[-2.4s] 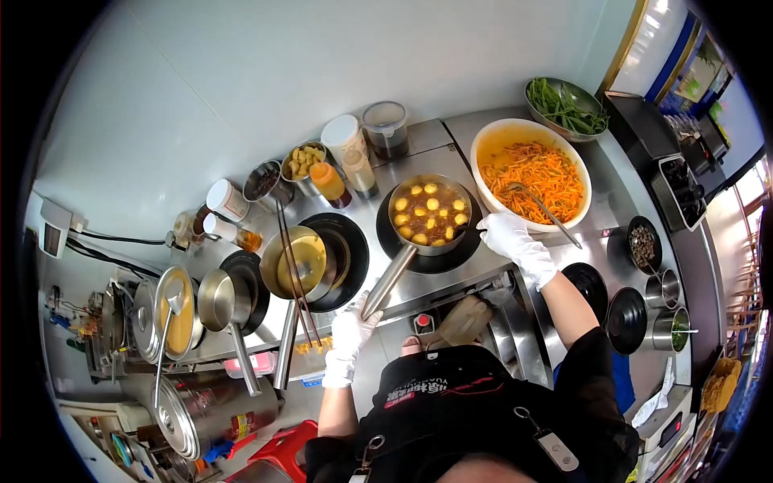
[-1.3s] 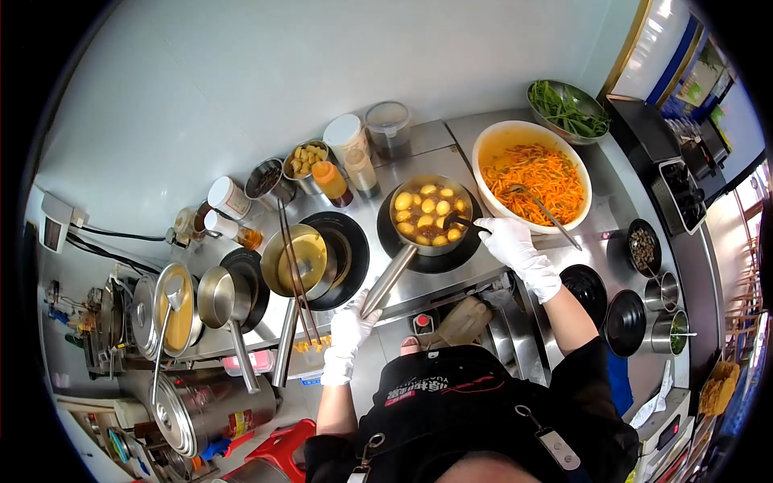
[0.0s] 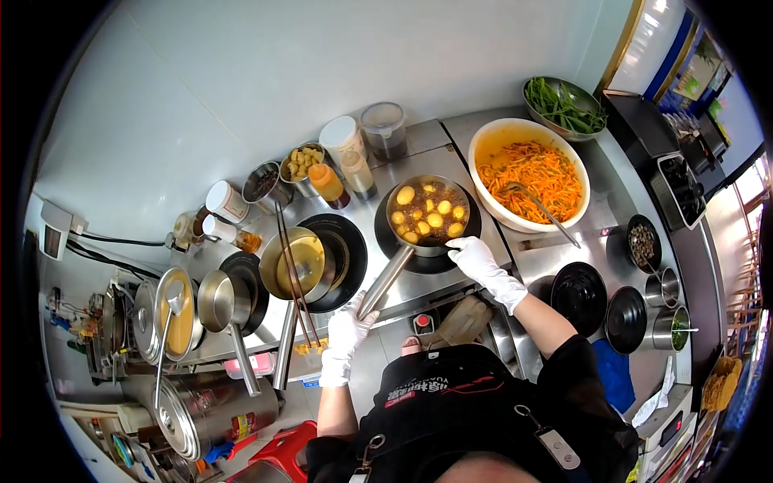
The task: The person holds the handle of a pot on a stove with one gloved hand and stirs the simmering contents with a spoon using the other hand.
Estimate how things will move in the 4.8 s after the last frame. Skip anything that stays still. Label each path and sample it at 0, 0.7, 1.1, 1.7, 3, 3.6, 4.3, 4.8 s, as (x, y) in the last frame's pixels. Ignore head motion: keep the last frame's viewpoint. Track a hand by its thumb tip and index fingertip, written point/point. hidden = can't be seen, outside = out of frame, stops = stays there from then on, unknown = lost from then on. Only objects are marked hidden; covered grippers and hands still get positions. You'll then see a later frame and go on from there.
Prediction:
black spoon: (440, 244) (469, 225) (467, 224) (450, 231) (415, 205) (431, 199) (461, 196) (461, 233)
right hand: (450, 255)/(449, 246) (484, 240)/(481, 230) (479, 228)/(477, 221) (468, 244)/(466, 234) (429, 219)/(425, 207) (439, 200)/(445, 207) (479, 212)/(473, 201) (474, 237)/(473, 233)

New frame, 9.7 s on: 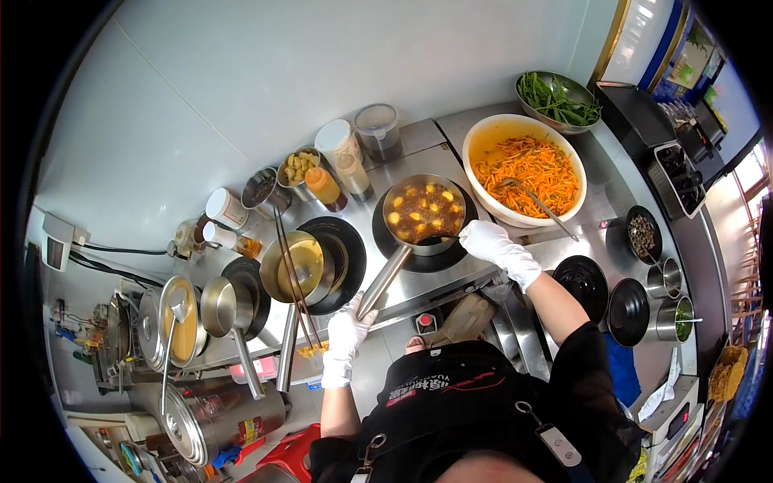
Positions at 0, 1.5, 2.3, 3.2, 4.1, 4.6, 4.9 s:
black spoon: (449, 235) (457, 225) (415, 229) (461, 227) (413, 215) (465, 222) (465, 227)
right hand: (461, 240)/(465, 240) (474, 229)/(473, 224) (425, 236)/(426, 232) (476, 230)/(476, 229) (429, 228)/(427, 219) (481, 229)/(478, 223) (478, 234)/(477, 229)

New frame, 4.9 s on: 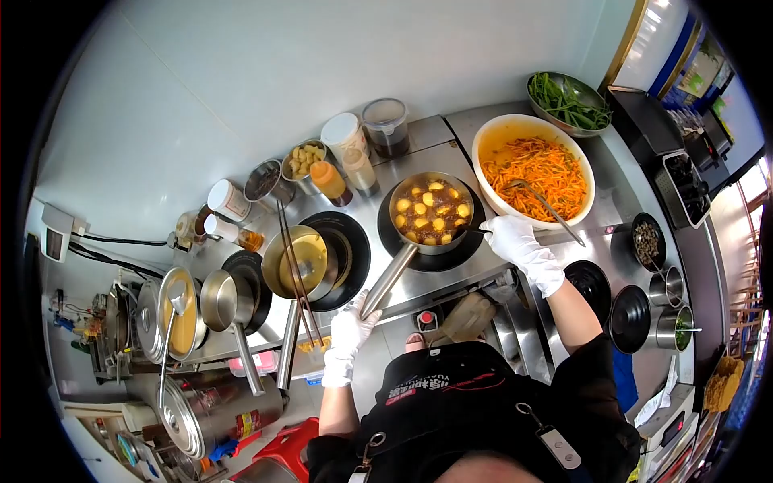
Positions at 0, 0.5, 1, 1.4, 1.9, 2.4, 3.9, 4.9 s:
black spoon: (473, 228) (470, 228) (449, 241) (422, 228) (456, 199) (476, 233) (459, 236) (424, 222)
right hand: (487, 236)/(485, 230) (483, 235)/(482, 230) (459, 250)/(458, 242) (431, 238)/(430, 230) (471, 216)/(468, 204) (494, 255)/(492, 241) (469, 239)/(470, 238) (440, 239)/(438, 229)

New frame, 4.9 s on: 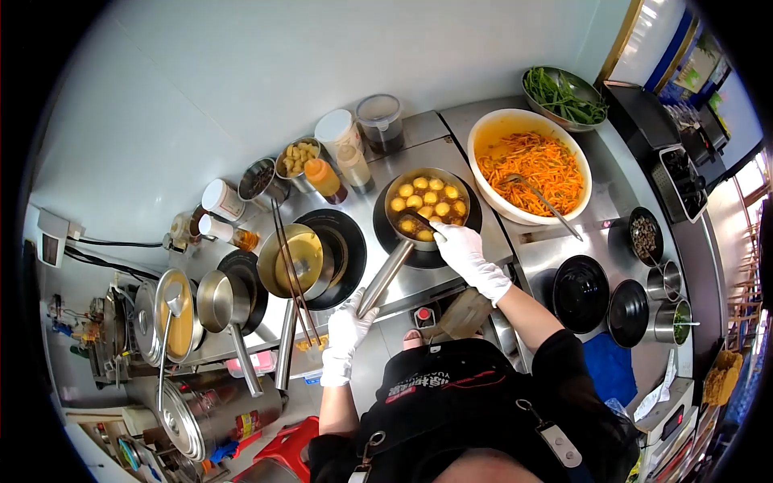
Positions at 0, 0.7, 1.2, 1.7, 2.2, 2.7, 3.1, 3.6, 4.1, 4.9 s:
black spoon: (420, 219) (468, 224) (439, 239) (424, 233) (472, 220) (461, 230) (436, 239) (426, 232) (462, 214) (466, 220)
right hand: (437, 235)/(434, 225) (484, 228)/(479, 226) (447, 243)/(445, 236) (433, 242)/(432, 234) (488, 230)/(484, 222) (474, 235)/(472, 230) (447, 248)/(446, 239) (436, 242)/(435, 233) (481, 232)/(480, 218) (484, 238)/(481, 226)

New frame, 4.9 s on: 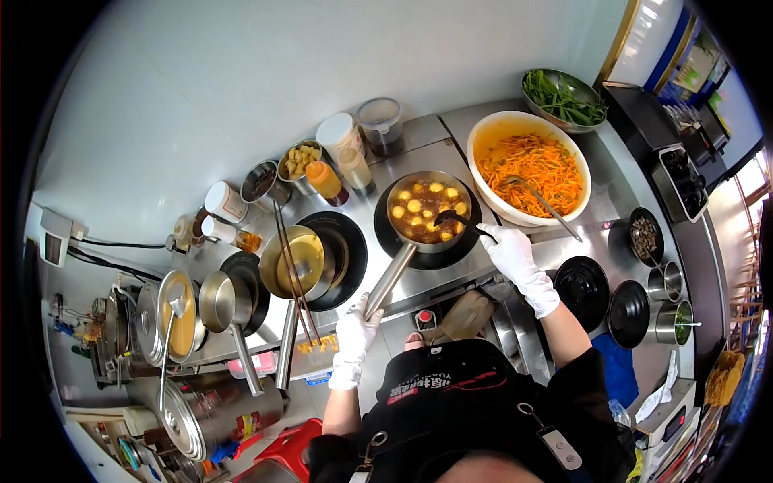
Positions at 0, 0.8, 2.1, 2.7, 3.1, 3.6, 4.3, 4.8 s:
black spoon: (465, 221) (465, 232) (446, 199) (464, 215) (443, 234) (421, 221) (455, 225) (428, 231)
right hand: (482, 239)/(479, 226) (481, 242)/(479, 236) (464, 212)/(460, 204) (479, 222)/(477, 217) (457, 242)/(454, 233) (436, 234)/(436, 225) (474, 231)/(475, 227) (439, 236)/(441, 237)

